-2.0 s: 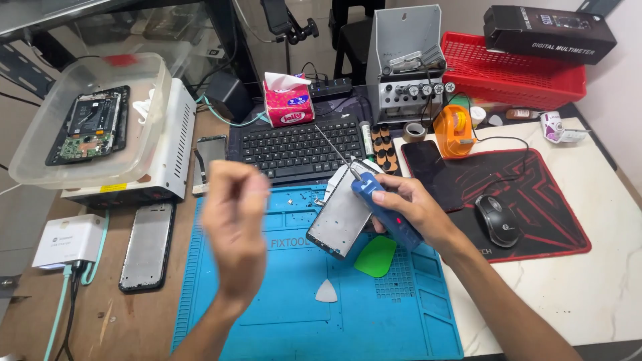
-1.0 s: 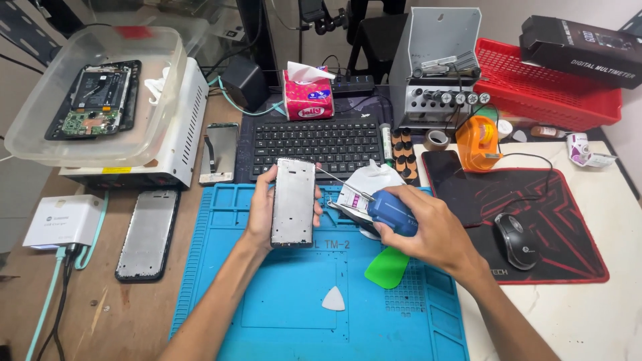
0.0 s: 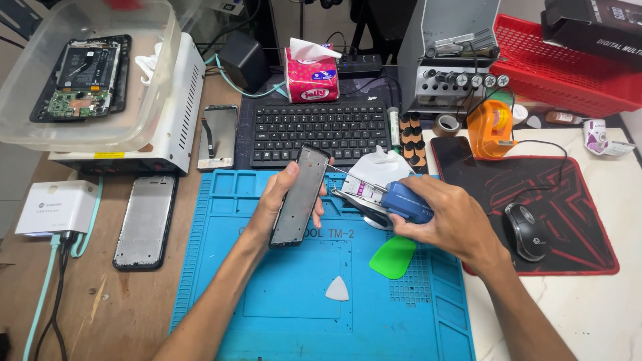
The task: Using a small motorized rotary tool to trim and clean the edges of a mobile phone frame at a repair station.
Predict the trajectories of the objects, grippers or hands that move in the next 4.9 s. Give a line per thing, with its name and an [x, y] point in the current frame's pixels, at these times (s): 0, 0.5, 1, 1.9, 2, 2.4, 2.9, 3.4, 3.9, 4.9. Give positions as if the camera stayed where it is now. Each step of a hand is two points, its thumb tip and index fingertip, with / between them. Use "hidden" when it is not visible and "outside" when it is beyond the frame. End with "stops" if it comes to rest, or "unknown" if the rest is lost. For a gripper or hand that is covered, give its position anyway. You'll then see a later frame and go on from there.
silver and black phone frame: [300, 197] [304, 202] [305, 204] [303, 202] [302, 201] [302, 200] [302, 200] [333, 198] [342, 199] [340, 197]
left hand: [295, 156]/[334, 187] [308, 174]/[330, 167] [312, 176]/[333, 165] [307, 171]/[332, 168] [305, 170]/[332, 168] [302, 166]/[331, 176] [300, 166]/[331, 174] [321, 186]/[330, 150] [329, 194]/[333, 155] [330, 194]/[333, 152]

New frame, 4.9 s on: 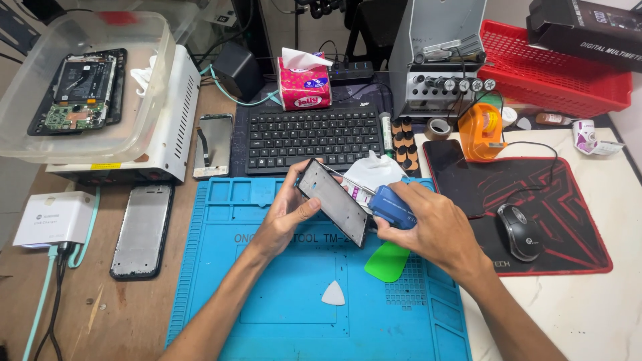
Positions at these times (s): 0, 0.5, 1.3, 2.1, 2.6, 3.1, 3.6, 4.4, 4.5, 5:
silver and black phone frame: [332, 202] [297, 203] [309, 211] [311, 213] [311, 214] [311, 212] [311, 212] [324, 234] [325, 231] [320, 175]
blue rotary tool: [390, 207] [397, 201] [383, 212] [385, 209] [384, 210] [385, 210] [384, 210] [384, 220] [385, 217] [387, 227]
left hand: [322, 199]/[325, 158] [280, 166]/[325, 171] [295, 166]/[341, 191] [299, 169]/[346, 196] [300, 169]/[346, 197] [299, 170]/[344, 198] [299, 169]/[344, 197] [325, 205]/[351, 204] [321, 196]/[349, 201] [331, 202]/[340, 181]
right hand: [377, 220]/[387, 190] [382, 215]/[393, 184] [369, 223]/[377, 198] [369, 222]/[379, 197] [368, 223]/[378, 197] [369, 223]/[377, 198] [368, 224]/[377, 198] [373, 230]/[368, 210] [374, 227]/[369, 208] [372, 215]/[361, 209]

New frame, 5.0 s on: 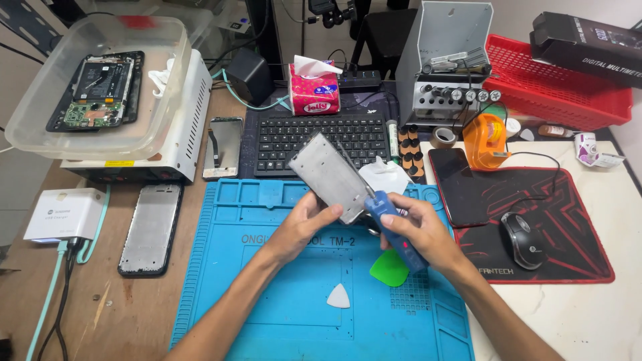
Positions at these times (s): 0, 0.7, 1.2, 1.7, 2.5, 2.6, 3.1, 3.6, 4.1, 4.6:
silver and black phone frame: [329, 178] [294, 166] [299, 163] stops
blue rotary tool: [394, 230] [389, 216] [388, 221] [389, 223] [389, 222] [388, 221] [389, 223] [391, 222] stops
left hand: [340, 204]/[348, 185] [273, 166]/[301, 151] [278, 166]/[305, 150] [276, 165]/[304, 149] [280, 168]/[306, 151] [282, 169]/[308, 152] [280, 168]/[305, 151] [281, 168]/[306, 153] [283, 169]/[306, 156] [288, 171]/[309, 156]
right hand: [381, 218]/[369, 212] [377, 229]/[379, 198] [378, 238]/[378, 205] [379, 240]/[377, 209] [379, 241]/[379, 208] [379, 239]/[380, 206] [376, 241]/[380, 209] [377, 239]/[382, 207] stops

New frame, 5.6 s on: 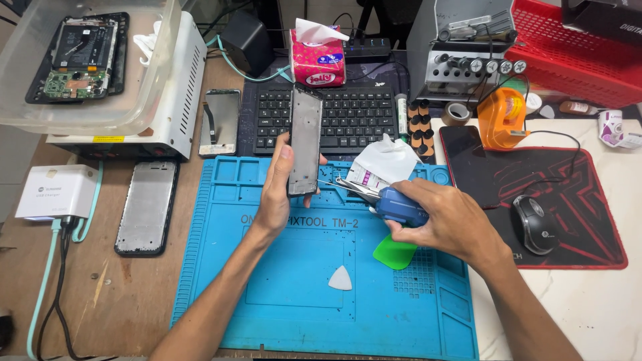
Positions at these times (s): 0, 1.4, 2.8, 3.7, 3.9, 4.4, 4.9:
silver and black phone frame: [305, 142] [302, 144] [327, 125] [324, 124] [333, 131] stops
left hand: [286, 152]/[311, 135] [281, 151]/[301, 127] [294, 125]/[345, 134] [293, 126]/[346, 134] [303, 131]/[354, 140] stops

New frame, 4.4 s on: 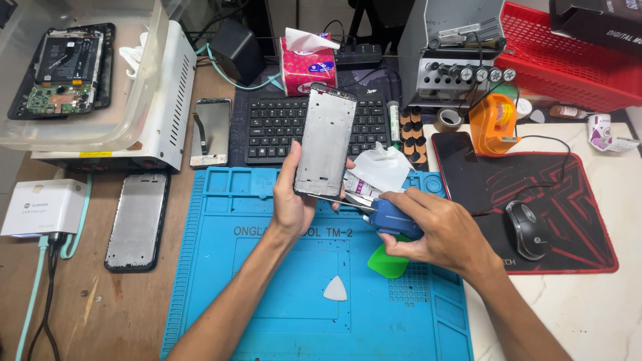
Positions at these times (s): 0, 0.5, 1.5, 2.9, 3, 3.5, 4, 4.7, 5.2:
silver and black phone frame: [326, 142] [326, 143] [327, 144] [308, 128] stops
left hand: [296, 144]/[347, 153] [297, 145]/[348, 154] [298, 147]/[348, 154] [321, 154]/[308, 114] stops

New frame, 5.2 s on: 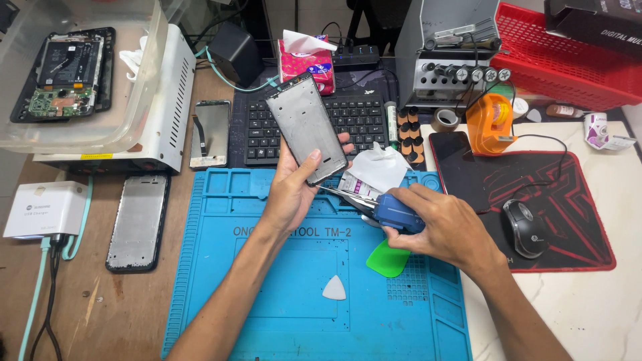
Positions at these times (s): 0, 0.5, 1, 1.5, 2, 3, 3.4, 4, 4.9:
silver and black phone frame: [306, 129] [315, 131] [323, 135] [320, 134] [306, 129] [319, 149] [329, 168] [335, 186] [373, 233]
blue rotary tool: [397, 213] [399, 212] [398, 213] [396, 214] [394, 214] [404, 201] [408, 203] [417, 193] [411, 230]
left hand: [319, 152]/[304, 115] [326, 155]/[322, 121] [329, 157]/[332, 125] [329, 158]/[328, 127] [318, 152]/[307, 119] [323, 155]/[320, 132] [343, 162]/[342, 152] [318, 145]/[363, 164] [351, 195]/[353, 166]
right hand: [381, 232]/[390, 196] [383, 232]/[391, 195] [383, 234]/[390, 198] [381, 233]/[386, 199] [379, 232]/[385, 198] [387, 216]/[394, 182] [390, 220]/[395, 182] [397, 210]/[410, 173] [390, 219]/[373, 211]

